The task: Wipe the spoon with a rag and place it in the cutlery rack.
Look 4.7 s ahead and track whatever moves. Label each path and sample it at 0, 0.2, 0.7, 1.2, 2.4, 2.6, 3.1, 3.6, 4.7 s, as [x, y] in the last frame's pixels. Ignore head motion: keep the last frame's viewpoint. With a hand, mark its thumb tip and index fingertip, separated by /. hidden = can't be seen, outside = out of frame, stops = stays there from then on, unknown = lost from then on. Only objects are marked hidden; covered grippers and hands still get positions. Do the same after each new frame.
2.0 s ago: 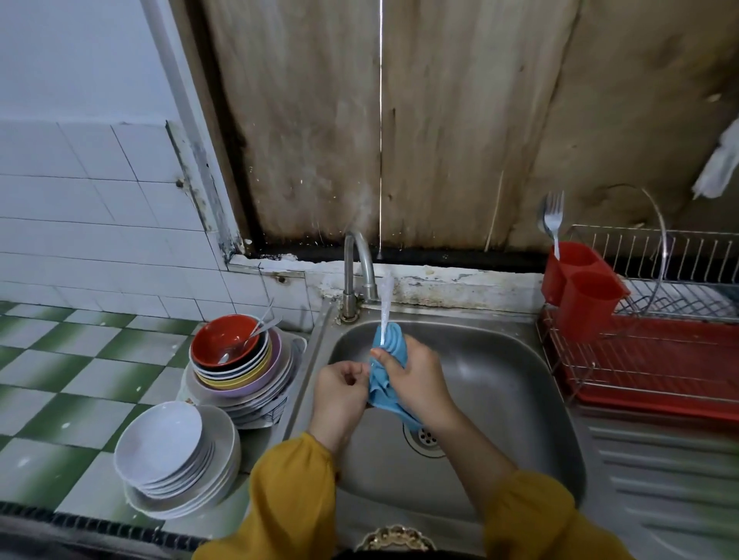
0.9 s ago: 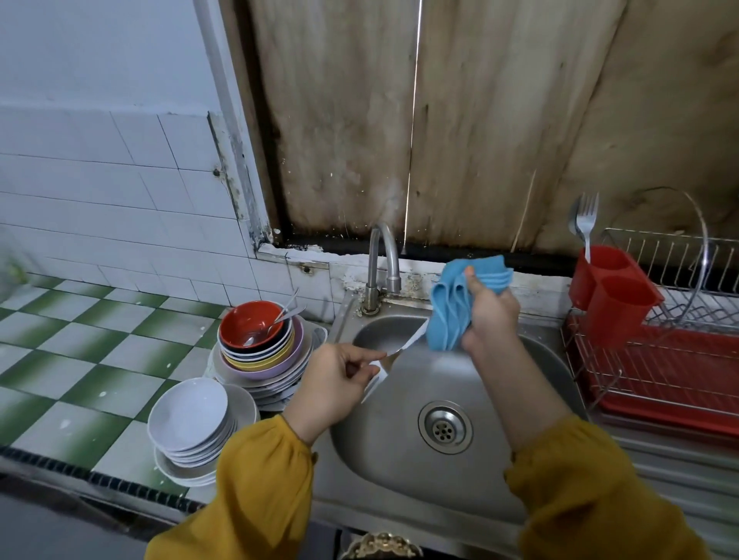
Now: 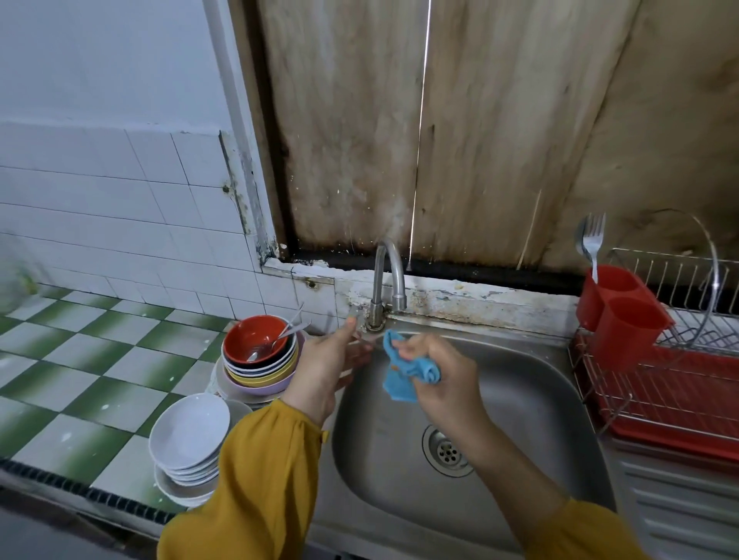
blue rag: [404, 369] [399, 395] [424, 317] [411, 322] [404, 370] [417, 387] [476, 384] [506, 308] [652, 194]
metal fork: [375, 342] [364, 347] [399, 329] [383, 329] [378, 311] [377, 321] [351, 323] [429, 339] [627, 234]
left hand: [355, 317]/[369, 338] [364, 334]/[368, 336] [399, 339]/[414, 338] [389, 335]/[402, 335] [371, 291]/[363, 288] [358, 293]/[350, 297] [339, 300]/[352, 297] [436, 313]/[444, 322] [645, 326]/[611, 277]
right hand: [406, 361]/[402, 359] [388, 404]/[381, 378] [423, 293]/[428, 275] [389, 315]/[401, 271] [381, 333]/[383, 331] [392, 349]/[403, 355] [448, 349]/[446, 335] [463, 287]/[458, 265] [647, 179]/[637, 176]

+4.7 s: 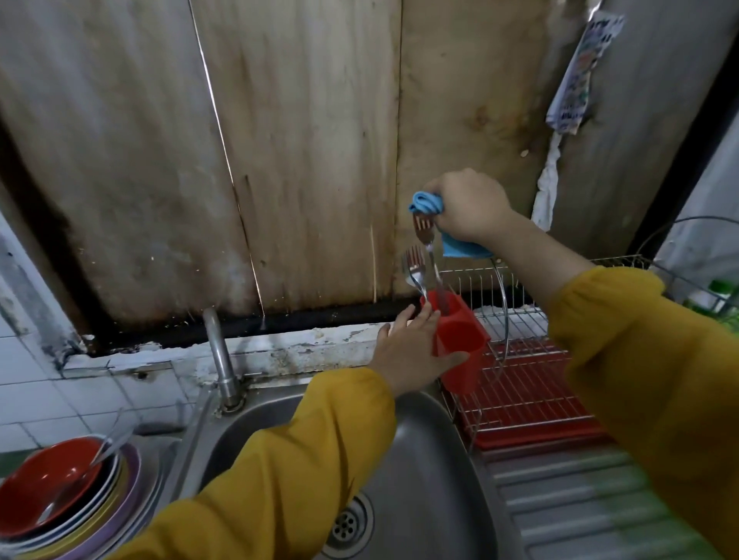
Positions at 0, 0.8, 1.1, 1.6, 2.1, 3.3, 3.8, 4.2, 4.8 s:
blue rag: [445, 225] [351, 329] [209, 477] [128, 472] [115, 447] [225, 492] [308, 411] [266, 462] [288, 431]
metal fork: [434, 266] [420, 293] hidden hidden hidden hidden hidden hidden hidden
metal fork: [90, 465] [90, 465] [90, 465] [90, 465] [101, 456] [238, 439] [260, 424] [278, 427] [256, 442]
left hand: [468, 349]/[437, 304] [310, 400]/[317, 387] [105, 482]/[114, 467] [57, 488]/[63, 476] [52, 478]/[71, 469] [192, 501]/[203, 510] [208, 479]/[218, 482] [235, 477]/[236, 486] [221, 490]/[226, 454]
right hand: [437, 213]/[430, 211] [328, 311]/[324, 309] [175, 438]/[183, 443] [103, 439]/[115, 425] [106, 415]/[110, 416] [217, 460]/[231, 444] [307, 381]/[325, 363] [250, 449]/[273, 412] [287, 408]/[336, 366]

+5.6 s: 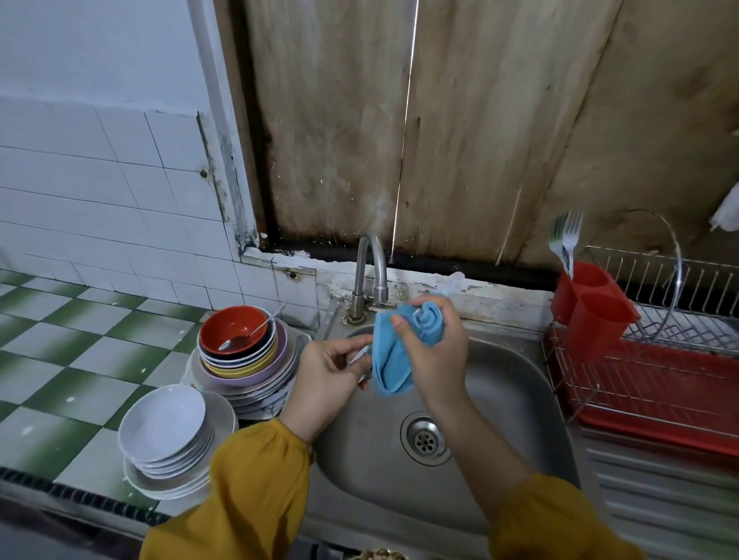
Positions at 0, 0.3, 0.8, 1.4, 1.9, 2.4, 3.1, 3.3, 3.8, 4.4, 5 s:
blue rag: [400, 344] [441, 304] [427, 316] [385, 363] [420, 385] [417, 401] [478, 364] [526, 336] [656, 216] [636, 216] [627, 215]
metal fork: [402, 327] [403, 321] [404, 320] [383, 330] [387, 332] [371, 311] [410, 300] [454, 287] [580, 250] stops
left hand: [371, 357]/[376, 336] [364, 349]/[371, 323] [371, 341]/[379, 321] [381, 271]/[379, 243] [378, 264]/[372, 231] [352, 250]/[328, 213] [353, 274]/[338, 259] [393, 278]/[384, 270] [538, 299]/[533, 299] [614, 322]/[599, 285] [552, 323]/[549, 295]
right hand: [396, 318]/[412, 306] [443, 275]/[461, 271] [420, 295]/[459, 270] [368, 355]/[375, 315] [398, 367]/[393, 333] [391, 395]/[395, 346] [467, 321]/[475, 309] [525, 292]/[537, 278] [636, 177]/[650, 181] [596, 206]/[586, 208] [599, 193]/[582, 194]

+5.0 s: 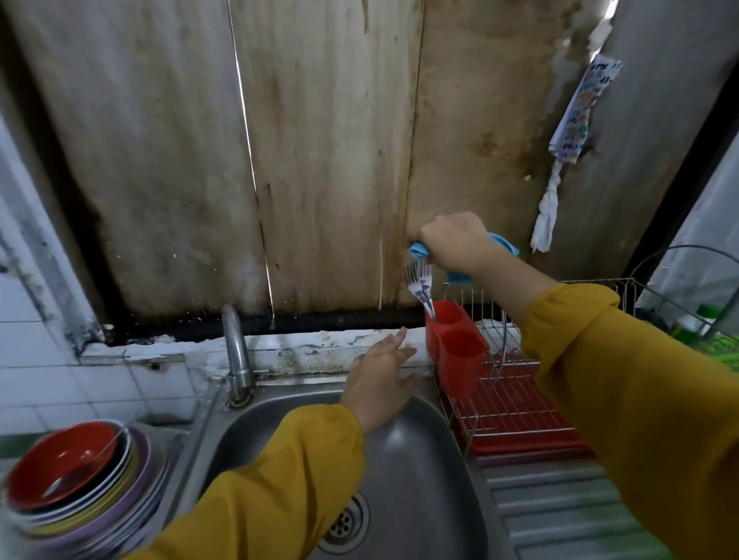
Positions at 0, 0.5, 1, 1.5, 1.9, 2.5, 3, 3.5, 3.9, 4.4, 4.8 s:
blue rag: [456, 259] [292, 381] [120, 494] [120, 508] [121, 507] [160, 516] [240, 505] [280, 468] [267, 500] [277, 471] [276, 459]
metal spoon: [92, 460] [92, 460] [92, 460] [132, 439] [92, 437] [148, 437] [238, 423] [253, 409] [281, 412] [293, 421] [288, 422]
left hand: [419, 370]/[414, 340] [243, 414]/[256, 404] [48, 491]/[73, 470] [72, 490]/[79, 479] [54, 457]/[57, 441] [149, 505]/[160, 484] [219, 488]/[238, 473] [241, 463]/[252, 455] [247, 457]/[251, 457] [243, 469]/[255, 462] [222, 464]/[235, 456]
right hand: [430, 242]/[418, 244] [269, 352]/[253, 327] [93, 472]/[76, 432] [93, 487]/[78, 463] [97, 486]/[76, 460] [139, 477]/[148, 468] [228, 473]/[235, 464] [292, 423]/[285, 432] [244, 472]/[255, 453] [260, 436]/[272, 426] [265, 420]/[279, 414]

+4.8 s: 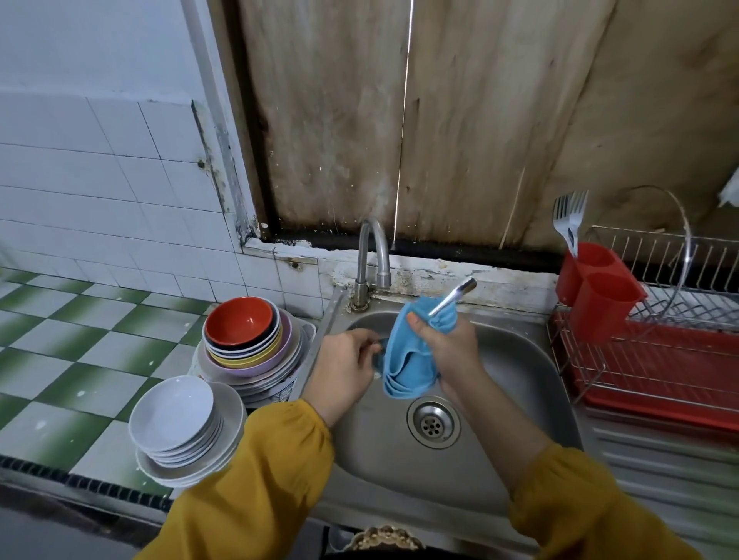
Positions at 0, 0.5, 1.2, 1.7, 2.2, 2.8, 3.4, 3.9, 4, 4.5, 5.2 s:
blue rag: [412, 349] [410, 351] [495, 300] [442, 369] [443, 344] [436, 316] [461, 324] [433, 359] [433, 374] [522, 307] [730, 182]
metal spoon: [423, 323] [425, 318] [379, 326] [397, 333] [369, 320] [389, 347] [428, 309] [416, 341] [416, 330] [458, 321] [649, 208]
left hand: [370, 341]/[378, 339] [372, 340]/[383, 326] [321, 330]/[339, 323] [356, 283]/[333, 262] [368, 298]/[387, 308] [406, 326]/[394, 360] [404, 326]/[403, 321] [418, 276]/[422, 271] [410, 263]/[412, 258] [464, 262]/[468, 247] [610, 286]/[595, 263]
right hand: [407, 315]/[417, 314] [406, 318]/[415, 315] [492, 264]/[507, 261] [424, 341]/[428, 327] [446, 308]/[462, 301] [431, 301]/[428, 277] [450, 275]/[463, 268] [405, 322]/[420, 303] [406, 333]/[418, 319] [490, 261]/[494, 215] [703, 122]/[702, 111]

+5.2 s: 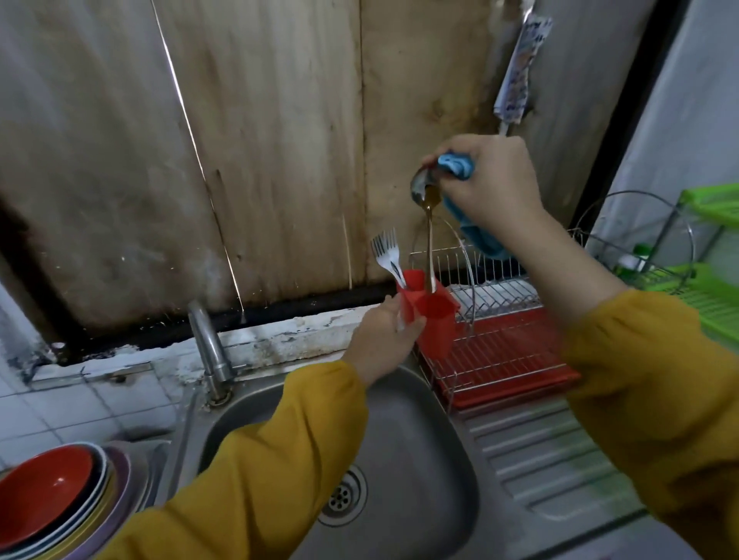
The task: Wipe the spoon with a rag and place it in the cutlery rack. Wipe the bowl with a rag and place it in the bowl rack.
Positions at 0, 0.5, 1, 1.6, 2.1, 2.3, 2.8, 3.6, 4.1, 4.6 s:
blue rag: [469, 211] [418, 226] [416, 237] [228, 448] [104, 512] [106, 517] [115, 509] [104, 512] [100, 503] [219, 506]
metal spoon: [430, 240] [407, 262] [396, 269] stops
red and black bowl: [40, 496] [40, 496] [40, 496] [40, 496] [40, 496] [38, 490] [43, 494] [34, 499] [35, 477] [149, 484]
left hand: [427, 310]/[414, 290] [440, 313]/[408, 285] [403, 326]/[383, 298] [137, 465]/[148, 460] [35, 531]/[61, 496] [41, 531]/[58, 504] [39, 533]/[36, 527] [7, 517]/outside outside/[3, 485] [87, 473]/[117, 460]
right hand: [435, 170]/[433, 162] [401, 225]/[399, 218] [398, 237]/[370, 226] [177, 421]/[164, 410] [50, 506]/[23, 486] [52, 517]/[33, 495] [60, 522]/[64, 513] [51, 479]/[66, 483] [48, 454]/[73, 490] [192, 468]/[210, 460]

